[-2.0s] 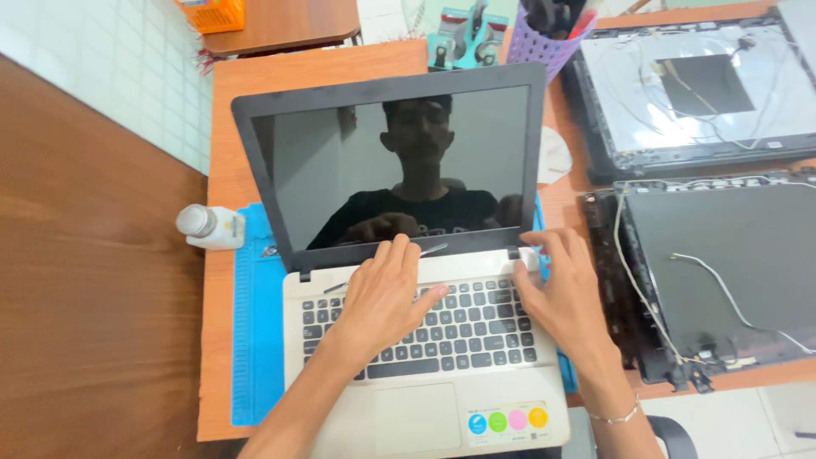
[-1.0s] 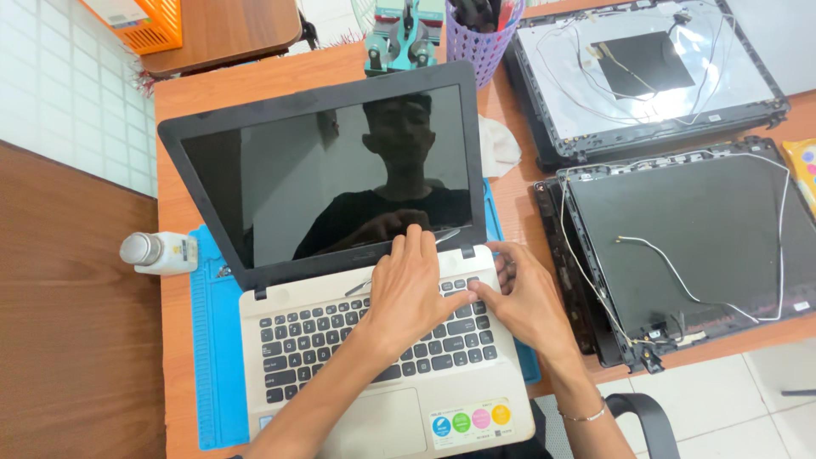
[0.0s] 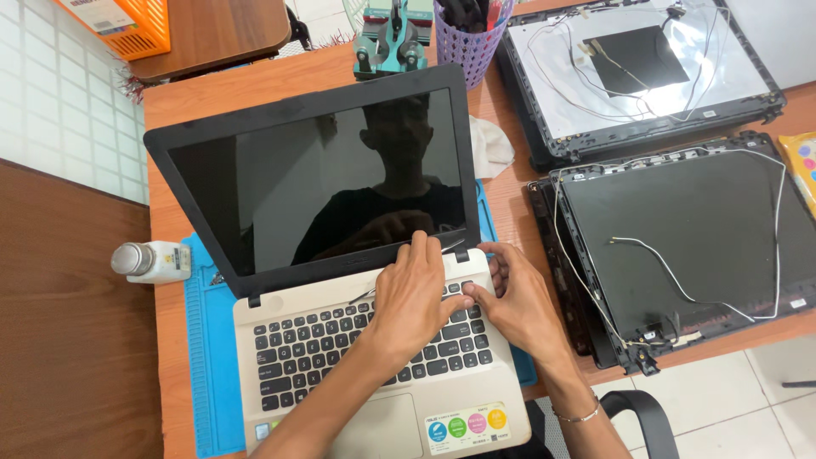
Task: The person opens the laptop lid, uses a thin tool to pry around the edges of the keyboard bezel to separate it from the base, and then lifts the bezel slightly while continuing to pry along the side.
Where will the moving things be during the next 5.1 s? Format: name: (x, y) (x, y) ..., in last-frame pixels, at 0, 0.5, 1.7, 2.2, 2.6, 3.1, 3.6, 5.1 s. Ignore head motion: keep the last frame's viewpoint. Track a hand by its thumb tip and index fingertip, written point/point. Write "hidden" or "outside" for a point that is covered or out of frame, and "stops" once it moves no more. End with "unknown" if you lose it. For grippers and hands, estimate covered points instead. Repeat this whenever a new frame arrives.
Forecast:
thin metal pry tool: (407, 272) (347, 272) (193, 313) (199, 325) (199, 325) (196, 290) (199, 298) (184, 396)
left hand: (469, 306)/(436, 262) (375, 287)/(388, 261) (223, 312)/(243, 305) (235, 316)/(241, 313) (237, 313)/(241, 311) (230, 308)/(242, 302) (240, 300)/(245, 301) (214, 364)/(223, 363)
right hand: (466, 290)/(479, 250) (443, 291)/(452, 247) (321, 329)/(335, 288) (282, 336)/(292, 296) (280, 331)/(294, 298) (271, 336)/(286, 292) (264, 348)/(287, 298) (271, 320)/(279, 301)

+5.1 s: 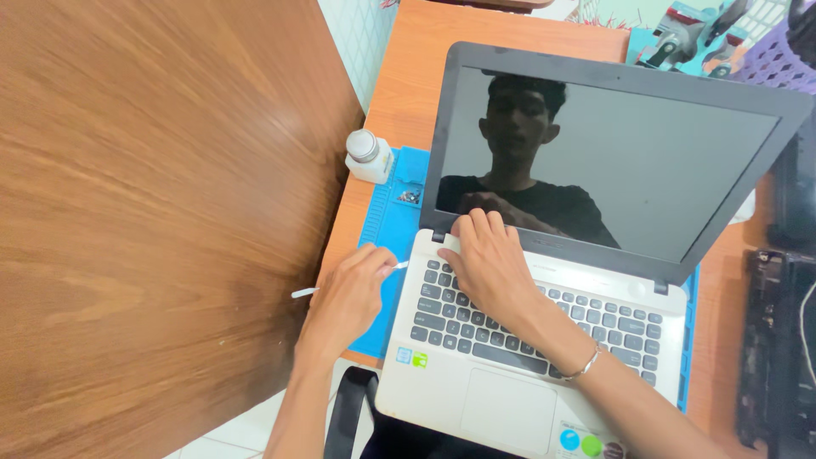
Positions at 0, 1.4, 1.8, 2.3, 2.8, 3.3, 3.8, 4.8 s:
thin metal pry tool: (351, 279) (354, 258) (367, 222) (392, 211) (390, 212) (391, 212) (390, 212) (382, 233)
left hand: (385, 266)/(389, 268) (387, 248)/(396, 241) (400, 228)/(410, 228) (426, 226)/(433, 232) (425, 219)/(422, 223) (422, 230)/(429, 234) (422, 229)/(429, 227) (428, 236)/(427, 237)
right hand: (443, 252)/(458, 239) (460, 267)/(470, 230) (458, 266)/(467, 240) (438, 283)/(469, 244) (428, 293)/(469, 244) stops

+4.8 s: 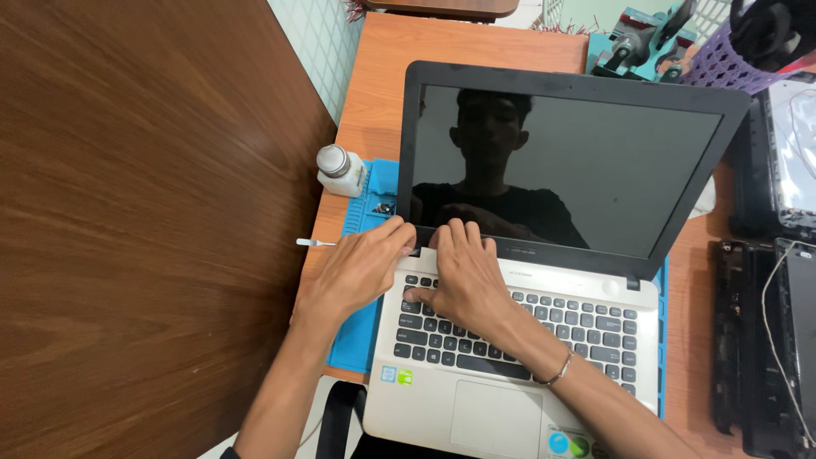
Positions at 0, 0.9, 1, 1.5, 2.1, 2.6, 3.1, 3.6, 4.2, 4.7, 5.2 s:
thin metal pry tool: (356, 246) (362, 233) (364, 230) (370, 229) (374, 231) (369, 234) (342, 239) (332, 242) (327, 251) (326, 268) (328, 271)
left hand: (402, 246)/(401, 248) (383, 231)/(375, 237) (385, 228)/(377, 234) (396, 231)/(386, 237) (399, 233)/(385, 241) (396, 236)/(383, 246) (367, 234)/(359, 242) (358, 237)/(347, 255) (354, 242)/(346, 258) (350, 255)/(344, 278) (357, 256)/(347, 285)

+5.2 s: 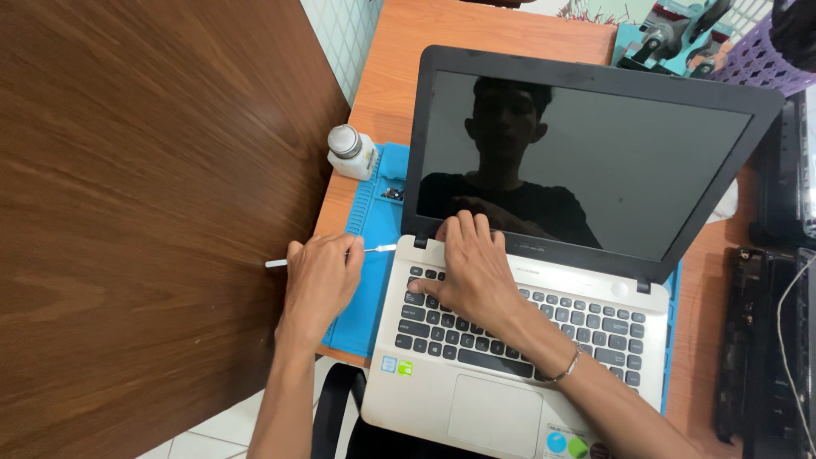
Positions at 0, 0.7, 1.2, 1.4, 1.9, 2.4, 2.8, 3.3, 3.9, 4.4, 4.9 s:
thin metal pry tool: (330, 255) (335, 249) (344, 240) (346, 240) (350, 239) (350, 256) (340, 268) (336, 284) (342, 284) (334, 295) (335, 295)
left hand: (360, 241)/(348, 269) (367, 236)/(356, 254) (379, 232)/(369, 244) (379, 232)/(369, 247) (383, 233)/(369, 250) (385, 242)/(373, 259) (375, 254)/(364, 272) (369, 269)/(359, 282) (375, 270)/(363, 288) (368, 276)/(357, 292) (370, 276)/(358, 293)
right hand: (411, 294)/(442, 249) (410, 294)/(444, 249) (412, 292)/(442, 247) (410, 292)/(441, 247) (409, 285)/(419, 229) (406, 284)/(416, 242) (409, 282)/(416, 236) (419, 265)/(419, 238) stops

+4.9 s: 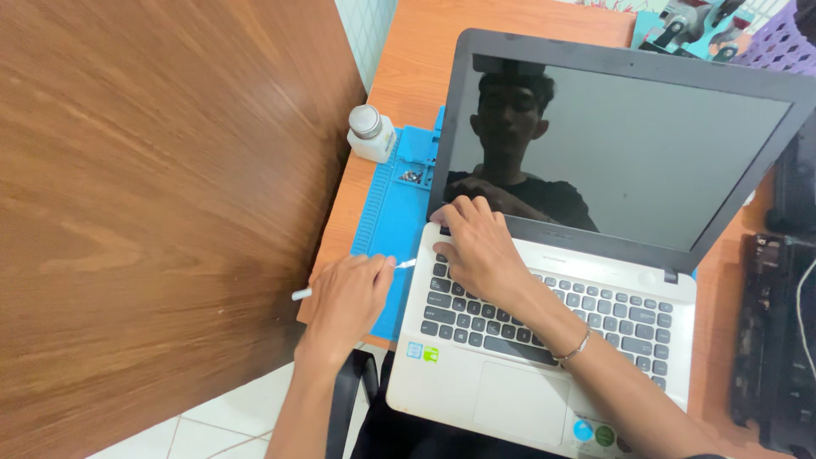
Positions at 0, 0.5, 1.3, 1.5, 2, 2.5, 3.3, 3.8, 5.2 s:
thin metal pry tool: (354, 279) (358, 290) (353, 294) (353, 291) (354, 280) (359, 288) (358, 270) (362, 257) (352, 282)
left hand: (390, 261)/(377, 278) (392, 269)/(378, 290) (391, 272)/(375, 295) (391, 271)/(373, 294) (396, 266)/(372, 290) (405, 265)/(388, 289) (413, 261)/(392, 276) (414, 260)/(398, 272) (389, 282)/(392, 282)
right hand: (441, 248)/(437, 223) (441, 248)/(438, 225) (443, 247)/(442, 225) (442, 247)/(442, 225) (442, 245)/(442, 226) (441, 244)/(443, 225) (438, 229)/(440, 222) (456, 245)/(435, 223) (439, 244)/(413, 232)

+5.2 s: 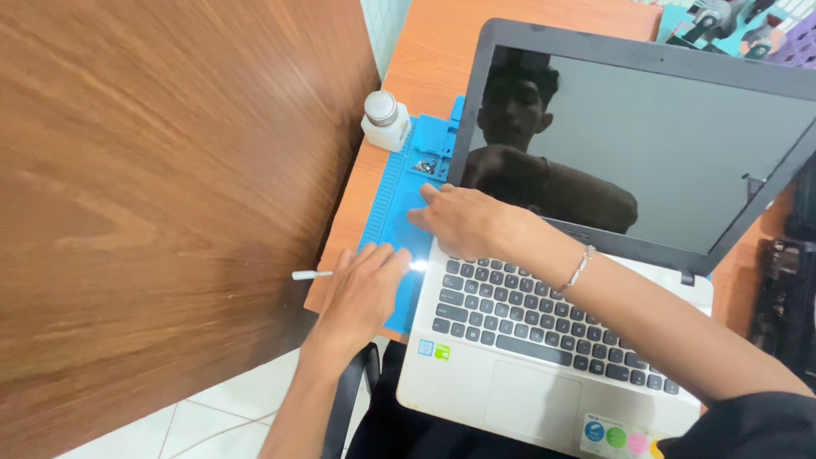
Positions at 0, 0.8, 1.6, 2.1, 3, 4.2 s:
left hand: (397, 273)/(400, 273) (411, 259)/(404, 262) (411, 264)/(406, 267) (413, 264)/(408, 268) (413, 265)/(406, 274) (404, 258)/(399, 259)
right hand: (450, 238)/(423, 224) (454, 238)/(431, 222) (456, 243)/(428, 214) (458, 245)/(427, 217) (451, 245)/(422, 219) (452, 238)/(436, 238)

